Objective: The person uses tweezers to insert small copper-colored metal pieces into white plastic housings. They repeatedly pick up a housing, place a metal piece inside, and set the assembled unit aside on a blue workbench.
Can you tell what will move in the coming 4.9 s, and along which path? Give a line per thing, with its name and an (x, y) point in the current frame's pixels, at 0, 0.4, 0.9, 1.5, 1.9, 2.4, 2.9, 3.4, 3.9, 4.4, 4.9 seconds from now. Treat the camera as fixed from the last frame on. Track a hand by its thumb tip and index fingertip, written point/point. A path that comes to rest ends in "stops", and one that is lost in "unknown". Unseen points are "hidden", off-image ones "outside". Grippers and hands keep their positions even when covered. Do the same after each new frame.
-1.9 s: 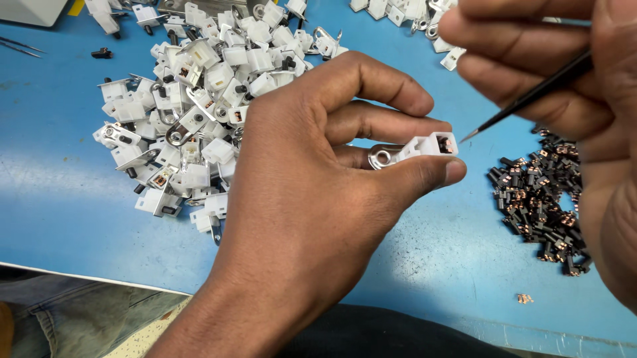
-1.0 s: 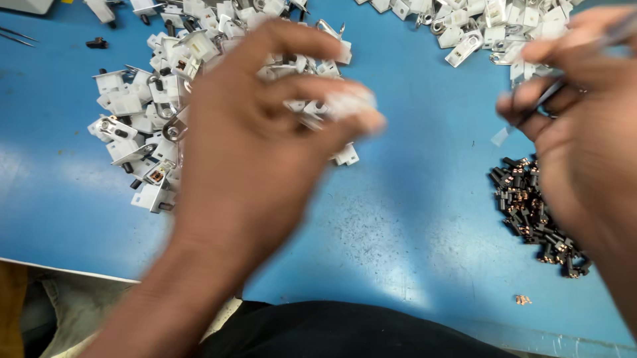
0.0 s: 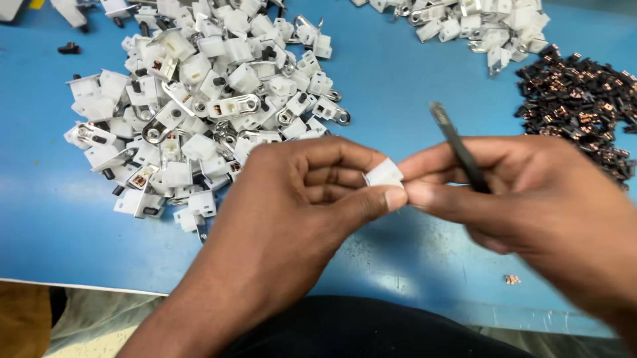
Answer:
black tweezers: (466, 161) (527, 125) (568, 86) (483, 106) (564, 74) (520, 82) (515, 98) (529, 46) (516, 106) (540, 147) (578, 113)
white plastic housing with metal tab: (384, 176) (398, 181) (426, 145) (409, 152) (420, 152) (429, 143) (419, 146) (164, 46) hidden hidden hidden
white plastic housing with metal tab: hidden hidden hidden hidden hidden hidden hidden (501, 61) (439, 124) (375, 196) (399, 185)
black and copper insert: hidden hidden (449, 130) (435, 139) (424, 148) (435, 137) hidden hidden hidden hidden hidden
left hand: (393, 196)/(389, 188) (408, 200)/(399, 179) (442, 166)/(431, 143) (433, 172)/(430, 145) (434, 174)/(423, 150) (457, 164)/(442, 138) (451, 160)/(435, 137) (96, 40)/(96, 63) (126, 70)/(112, 37) (396, 218)/(380, 191) (420, 201)/(401, 137)
right hand: (431, 193)/(425, 174) (495, 153)/(519, 150) (482, 133)/(487, 123) (452, 133)/(461, 137) (605, 7)/outside (609, 44)/(471, 26) (561, 53)/(458, 23) (501, 67)/(521, 63) (462, 134)/(463, 130) (496, 156)/(507, 146) (501, 133)/(501, 114)

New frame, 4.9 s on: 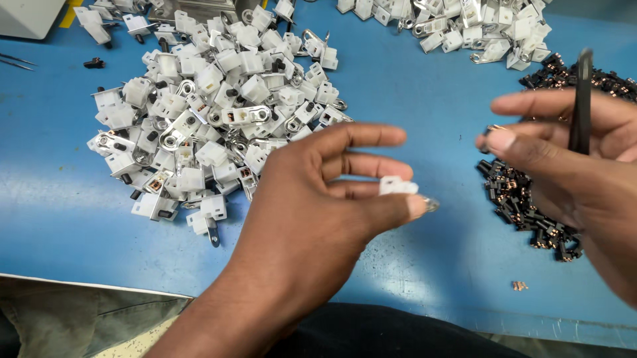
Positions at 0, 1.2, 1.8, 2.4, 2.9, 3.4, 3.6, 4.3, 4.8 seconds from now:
black tweezers: (581, 119) (561, 61) (514, 75) (490, 107) (465, 34) (475, 155) (520, 173) (505, 164) (511, 137)
white plastic housing with metal tab: (403, 190) (418, 148) (432, 141) (402, 160) hidden hidden hidden hidden hidden
white plastic housing with metal tab: hidden hidden hidden hidden hidden (407, 165) (399, 205) (386, 194) (399, 172)
black and copper insert: (490, 135) (420, 141) (437, 133) hidden hidden hidden hidden hidden hidden
black and copper insert: hidden hidden hidden hidden hidden hidden hidden (457, 181) (437, 153)
left hand: (423, 205)/(405, 144) (435, 166)/(388, 40) (455, 153)/(412, 16) (420, 172)/(383, 83) (145, 56)/(137, 49) (414, 179)/(403, 157) (427, 214)/(413, 208) (406, 214)/(395, 196) (423, 195)/(405, 172)
right hand: (504, 140)/(504, 121) (594, 47)/(536, 12) (584, 2)/(469, 9) (536, 70)/(484, 76) (454, 52)/(482, 35) (446, 173)/(439, 158) (474, 201)/(477, 189) (471, 184)/(493, 184) (447, 157)/(445, 137)

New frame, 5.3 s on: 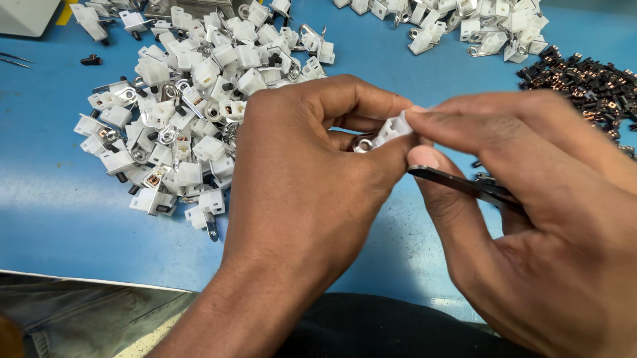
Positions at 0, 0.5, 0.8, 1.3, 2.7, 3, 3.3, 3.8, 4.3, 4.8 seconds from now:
black tweezers: (478, 190) (536, 44) (510, 74) (503, 71) (570, 172) (523, 137) (509, 131) (573, 111) (569, 170) (534, 93)
white plastic housing with metal tab: (390, 132) (405, 148) (402, 144) (404, 143) hidden hidden hidden hidden hidden hidden
white plastic housing with metal tab: hidden hidden hidden hidden (478, 168) (425, 210) (413, 183) (426, 180) (414, 155) (414, 157)
black and copper insert: hidden hidden hidden hidden hidden hidden hidden (481, 144) (431, 149) (431, 152)
left hand: (416, 143)/(404, 129) (428, 169)/(412, 142) (427, 164)/(414, 139) (433, 158)/(422, 121) (515, 164)/(490, 158) (444, 198)/(426, 201) (432, 203)/(418, 191) (447, 200)/(431, 184) (437, 180)/(422, 159) (431, 183)/(418, 160)
right hand: (429, 156)/(432, 127) outside/(504, 12) (563, 20)/(462, 61) (505, 44)/(453, 64) (502, 194)/(503, 181) (480, 162)/(511, 163) (481, 163)/(497, 166) (484, 130)/(486, 125) (465, 166)/(459, 154) (589, 59)/(539, 68)

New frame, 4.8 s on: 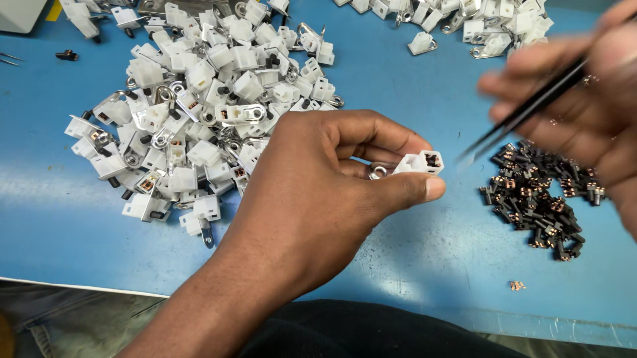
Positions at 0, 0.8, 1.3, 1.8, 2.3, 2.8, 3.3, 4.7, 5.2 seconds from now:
black tweezers: (538, 99) (540, 83) (482, 49) (489, 25) (532, 182) (513, 171) (595, 142) (528, 86) (522, 88)
white plastic housing with metal tab: (414, 165) (419, 150) (326, 90) hidden hidden hidden hidden hidden hidden
white plastic housing with metal tab: hidden hidden hidden (441, 44) (405, 234) (408, 221) (422, 169) (418, 141) (422, 141)
black and copper insert: hidden hidden hidden hidden hidden (487, 182) (475, 132) (443, 132) (446, 135)
left hand: (431, 193)/(417, 167) (436, 177)/(421, 152) (332, 111)/(315, 86) (165, 58)/(136, 30) (423, 224)/(407, 192) (429, 247)/(413, 218) (450, 196)/(425, 167) (441, 158)/(432, 133) (458, 154)/(443, 121)
right hand: (596, 67)/(543, 74) (574, 62)/(522, 62) (476, 58)/(482, 57) (430, 63)/(446, 53) (482, 192)/(491, 189) (489, 191)/(499, 182) (506, 133)/(480, 117) (613, 36)/(502, 63) (585, 10)/(475, 66)

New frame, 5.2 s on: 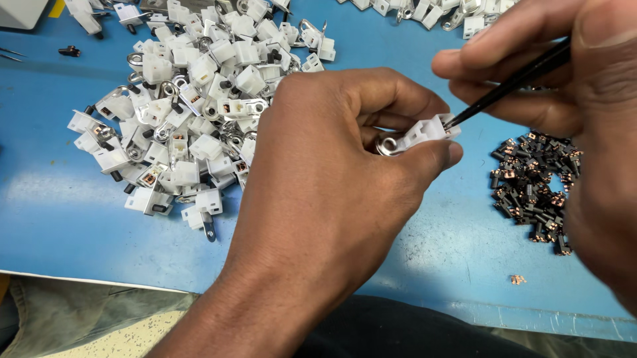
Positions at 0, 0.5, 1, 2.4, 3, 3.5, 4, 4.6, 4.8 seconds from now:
black tweezers: (523, 78) (539, 97) (526, 23) (632, 200) (515, 188) (502, 179) (506, 172) (490, 186) (471, 192)
white plastic housing with metal tab: (423, 133) (301, 89) hidden hidden hidden hidden hidden hidden hidden
white plastic housing with metal tab: hidden hidden hidden (378, 185) (403, 187) (398, 199) (412, 192) (403, 184) (403, 180)
small heap of black and copper inserts: (532, 191) (532, 191) (532, 191) (532, 191) (482, 181) (472, 172) stops
left hand: (458, 146)/(444, 113) (321, 99)/(309, 78) (146, 52)/(127, 17) (395, 203)/(387, 202) (423, 208)/(404, 192) (419, 222)/(398, 206) (434, 219)/(410, 196) (427, 208)/(406, 186) (429, 203)/(406, 180)
right hand: outside/(475, 58) (526, 66)/(505, 61) (502, 49)/(512, 34) (572, 212)/(576, 203) (505, 207)/(506, 185) (466, 197)/(477, 186) (474, 193)/(479, 176) (454, 204)/(459, 188) (454, 208)/(463, 192)

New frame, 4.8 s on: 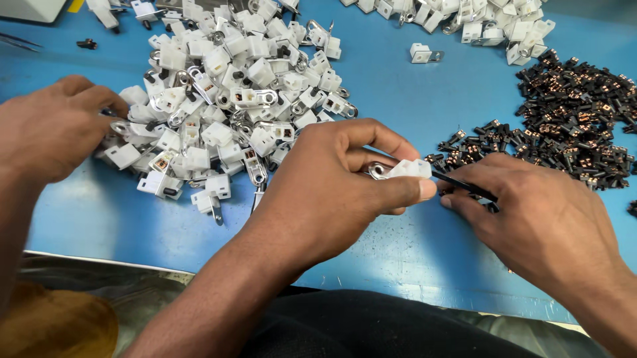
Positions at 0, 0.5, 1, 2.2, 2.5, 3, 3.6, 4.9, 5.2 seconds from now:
black tweezers: (470, 188) (470, 198) (528, 172) (484, 213) (532, 186) (519, 154) (425, 182) (466, 153) (450, 130)
white plastic housing with metal tab: (405, 170) (400, 159) (397, 158) (400, 195) (427, 218) (442, 263) (345, 208) hidden hidden
white plastic housing with metal tab: hidden hidden hidden hidden hidden hidden hidden (350, 184) (382, 202)
black and copper insert: hidden hidden (465, 179) (454, 201) (448, 212) (468, 260) hidden hidden hidden
left hand: (430, 191)/(408, 171) (425, 176)/(407, 165) (424, 172)/(405, 162) (436, 203)/(415, 187) (462, 246)/(429, 211) (492, 299)/(446, 248) (381, 234)/(364, 184) (393, 166)/(384, 181) (421, 214)/(405, 202)
right hand: (453, 203)/(462, 189) (450, 206)/(451, 192) (467, 184)/(471, 171) (488, 178)/(472, 157) (556, 149)/(527, 135) (516, 157)/(482, 128) (441, 156)/(404, 135) (424, 183)/(419, 159) (443, 156)/(439, 143)

